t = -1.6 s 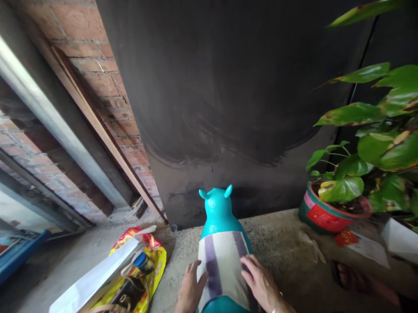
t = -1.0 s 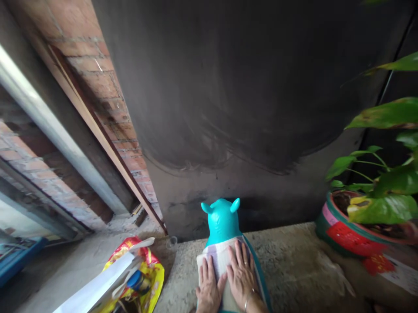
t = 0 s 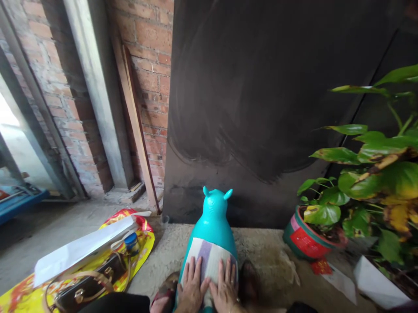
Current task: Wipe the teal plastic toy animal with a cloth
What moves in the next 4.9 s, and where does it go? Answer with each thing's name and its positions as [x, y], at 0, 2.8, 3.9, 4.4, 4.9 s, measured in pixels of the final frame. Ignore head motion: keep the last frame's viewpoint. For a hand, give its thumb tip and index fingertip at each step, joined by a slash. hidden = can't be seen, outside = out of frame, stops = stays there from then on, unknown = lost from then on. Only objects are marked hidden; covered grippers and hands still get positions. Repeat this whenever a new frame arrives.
white and purple striped cloth: [210, 268] [207, 249] [205, 252] [205, 258] [208, 257]
left hand: [206, 277]/[200, 259] [199, 256]/[191, 248] [194, 257]/[186, 252] [195, 271]/[187, 262] [197, 269]/[188, 258]
right hand: [211, 280]/[221, 262] [203, 258]/[203, 247] [201, 261]/[199, 248] [205, 269]/[202, 258] [209, 260]/[219, 243]

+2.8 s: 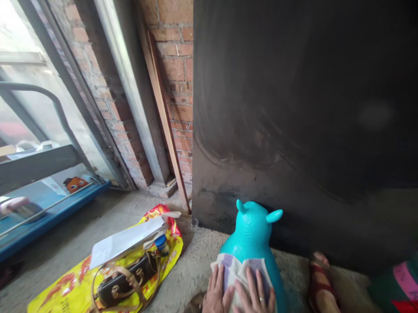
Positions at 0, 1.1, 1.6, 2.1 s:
white and purple striped cloth: [240, 280] [237, 284] [238, 294] [242, 297]
left hand: [229, 287]/[220, 268] [224, 286]/[215, 271] [224, 307]/[216, 286] [227, 307]/[216, 283]
right hand: [235, 293]/[235, 276] [232, 300]/[229, 279] outside/[234, 296] [243, 304]/[259, 286]

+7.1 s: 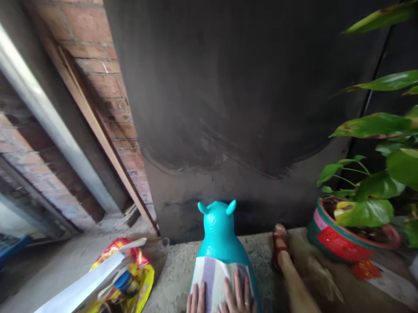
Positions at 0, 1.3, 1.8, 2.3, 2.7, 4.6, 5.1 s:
white and purple striped cloth: [221, 283] hidden [209, 274] [211, 276] [204, 231] [213, 250] [217, 285]
teal plastic toy animal: [222, 255] [206, 246] [212, 251] [211, 248] [211, 243] [211, 240] [213, 258]
right hand: [241, 261]/[242, 243] [220, 209]/[221, 215] [219, 268]/[223, 249] unknown

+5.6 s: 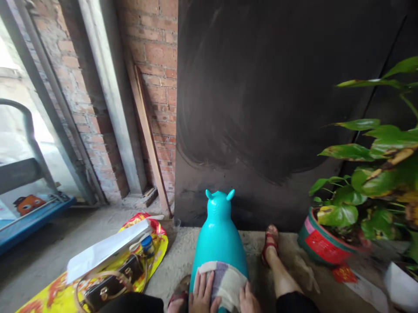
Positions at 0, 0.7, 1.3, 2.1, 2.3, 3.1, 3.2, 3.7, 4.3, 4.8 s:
white and purple striped cloth: [222, 283] [219, 252] [221, 259] [215, 242] [218, 252] [217, 243] [218, 243] [218, 265] [218, 253] [218, 270]
teal plastic toy animal: [219, 248] [218, 232] [220, 235] [220, 228] [220, 232] [223, 229] [223, 228] [221, 239] [223, 234] [222, 239]
left hand: [216, 298]/[212, 274] [219, 264]/[209, 245] [213, 277]/[204, 259] [212, 240]/[200, 234] [213, 261]/[201, 250] [214, 237]/[203, 230] [214, 239]/[202, 232] [216, 276]/[203, 264] [213, 245]/[202, 240] [213, 276]/[200, 267]

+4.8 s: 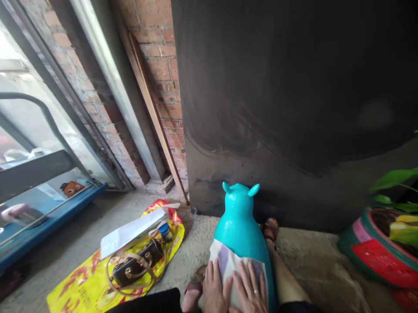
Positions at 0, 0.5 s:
white and purple striped cloth: [234, 271] [231, 253]
left hand: [228, 277]/[215, 262] [223, 246]/[213, 239]
right hand: [230, 297]/[233, 270] [228, 261]/[226, 241]

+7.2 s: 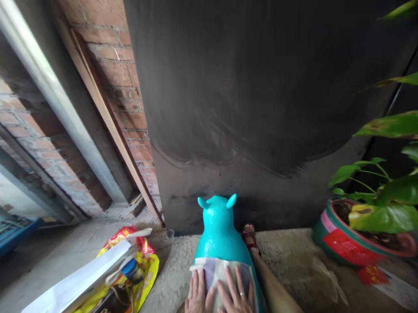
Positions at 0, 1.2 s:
right hand: [215, 298]/[215, 280] [215, 306]/[212, 288]

